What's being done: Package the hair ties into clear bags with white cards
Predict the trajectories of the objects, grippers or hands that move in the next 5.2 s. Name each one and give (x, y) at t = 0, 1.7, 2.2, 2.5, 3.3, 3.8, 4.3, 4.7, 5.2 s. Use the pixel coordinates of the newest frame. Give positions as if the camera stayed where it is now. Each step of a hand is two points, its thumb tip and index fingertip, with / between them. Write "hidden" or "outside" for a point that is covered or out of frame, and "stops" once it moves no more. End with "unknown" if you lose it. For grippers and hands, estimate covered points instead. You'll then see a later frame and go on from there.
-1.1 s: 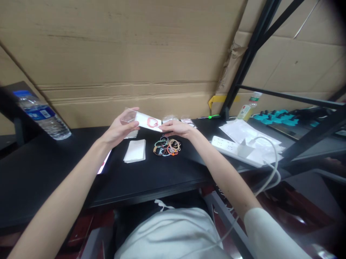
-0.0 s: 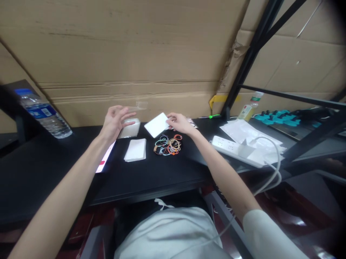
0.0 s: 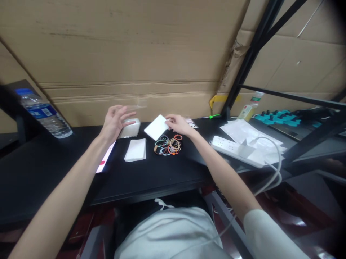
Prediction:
clear plastic bag: (132, 108) (130, 127) (131, 127) (131, 127) (131, 127) (131, 127) (131, 127) hidden hidden
white card: (157, 127) (138, 151) stops
clear plastic bag: hidden (170, 122) (167, 123) (163, 125) (161, 126) (160, 126) (158, 122) (146, 121) (149, 128)
white card: hidden (170, 124) (167, 124) (163, 126) (162, 127) (161, 127) (159, 124) (147, 124) (149, 128)
thick black hair tie: hidden (170, 124) (167, 124) (163, 126) (163, 127) (163, 127) (160, 124) (150, 126) (149, 131)
left hand: (127, 108)/(123, 108) (127, 134)/(125, 127) (130, 131)/(125, 126) unknown
right hand: (165, 123)/(163, 121) (174, 121)/(176, 119) (172, 123)/(176, 123) (168, 125)/(173, 124) (165, 127)/(168, 127) (162, 127)/(167, 126) (161, 124)/(164, 119) (150, 128)/(152, 120) (156, 121)/(156, 117)

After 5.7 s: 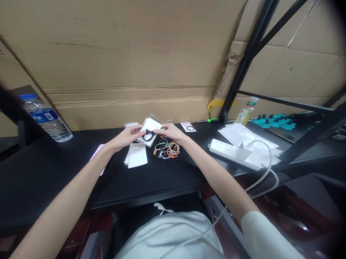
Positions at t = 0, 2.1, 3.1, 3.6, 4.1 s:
clear plastic bag: (148, 133) (135, 131) stops
white card: (150, 131) (137, 155) stops
left hand: (148, 132)/(151, 130) (131, 132)/(124, 130) unknown
right hand: (153, 130)/(154, 132) (140, 159)/(140, 146) (133, 171)/(135, 148) (133, 171)/(138, 150) (134, 169)/(135, 145)

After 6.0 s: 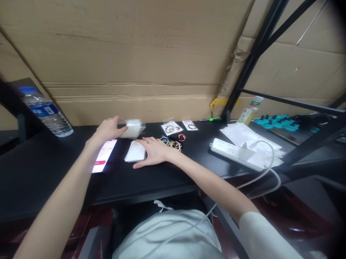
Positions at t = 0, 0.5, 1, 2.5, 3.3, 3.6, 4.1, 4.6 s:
clear plastic bag: (169, 128) (169, 128) (169, 128) (166, 128) (163, 119) (149, 119) (150, 131) (147, 131)
white card: (169, 129) (169, 129) (169, 129) (166, 129) (164, 119) (149, 119) (150, 131) (147, 131)
thin black hair tie with charm: (169, 129) (169, 129) (169, 129) (167, 130) (164, 119) (150, 122) (150, 132) (146, 133)
left hand: (127, 127)/(121, 122) (127, 127)/(123, 122) (128, 127)/(123, 122) (128, 127)/(121, 122) (132, 124)/(127, 122) (149, 122)/(148, 117) (151, 130)/(150, 127) (148, 128)/(154, 125)
right hand: (133, 170)/(134, 142) (134, 166)/(137, 142) (137, 165)/(136, 140) (166, 129)/(176, 125) (166, 120)/(170, 119) (150, 126)/(152, 124) (159, 120)/(161, 120) (160, 120)/(160, 120)

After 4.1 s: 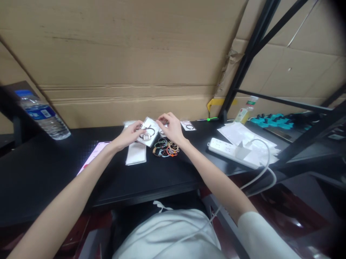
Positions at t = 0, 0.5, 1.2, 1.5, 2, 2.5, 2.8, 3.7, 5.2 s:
clear plastic bag: (149, 132) (146, 132) (145, 135) (144, 135) (144, 135) (141, 132) (131, 120) (132, 130) (133, 130)
white card: (149, 132) (146, 132) (145, 135) (144, 135) (145, 133) (158, 120) (164, 127) (140, 156) (137, 153)
thin black hair tie with charm: (148, 133) (144, 134) (143, 138) (143, 138) (144, 137) (155, 124) (163, 135) hidden hidden
left hand: (149, 131)/(148, 128) (146, 129)/(152, 126) (147, 125)/(152, 135) (144, 124)/(152, 135) (145, 122)/(154, 132) (145, 125)/(149, 132) (129, 116)/(132, 119) (129, 129)/(123, 126) (128, 127)/(123, 127)
right hand: (157, 121)/(159, 121) (158, 121)/(158, 121) (158, 129)/(157, 127) (158, 131)/(157, 128) (150, 133)/(155, 123) (162, 121)/(164, 114) (167, 126)/(167, 122) (141, 148)/(141, 140) (163, 129)/(167, 126)

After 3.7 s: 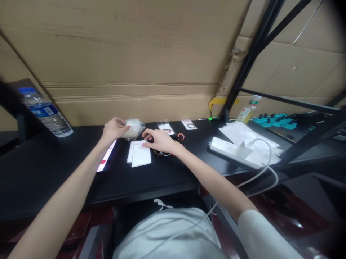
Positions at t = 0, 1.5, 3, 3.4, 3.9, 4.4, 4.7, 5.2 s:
beige hair tie: hidden (174, 146) (174, 147) (174, 148) (174, 148) (170, 142) (170, 142) (170, 139)
right hand: (142, 146)/(142, 139) (164, 128)/(168, 124) (174, 145)/(173, 141) (173, 145)/(170, 144) (172, 146)/(170, 144) (168, 137)/(167, 137) (167, 136)/(167, 137) (167, 133)/(167, 132)

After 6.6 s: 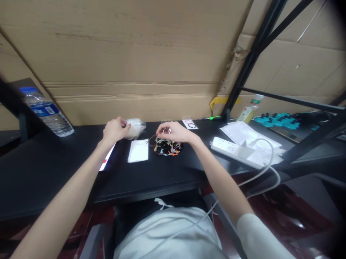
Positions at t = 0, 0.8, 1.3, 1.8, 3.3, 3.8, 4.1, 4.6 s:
clear plastic bag: (165, 128) (165, 128) (166, 128) (165, 122) (146, 141) (143, 147) (145, 146) (138, 119)
white card: (165, 129) (165, 129) (166, 129) (165, 124) (147, 140) (154, 138) (164, 133) (156, 142)
dark beaded hair tie: (164, 131) (164, 131) (165, 131) (164, 127) (142, 140) (143, 138) (144, 139) (133, 120)
left hand: (130, 125)/(126, 124) (130, 126)/(126, 124) (130, 126)/(126, 125) (135, 122)/(132, 122) (146, 119)/(157, 132) (146, 125)/(156, 133) (146, 125)/(155, 134) (129, 108)/(142, 111)
right hand: (159, 136)/(158, 137) (171, 124)/(169, 124) (169, 120)/(170, 116) (172, 112)/(170, 113) (155, 121)/(154, 120) (162, 129)/(162, 131) (171, 127)/(172, 128) (160, 127)/(157, 129)

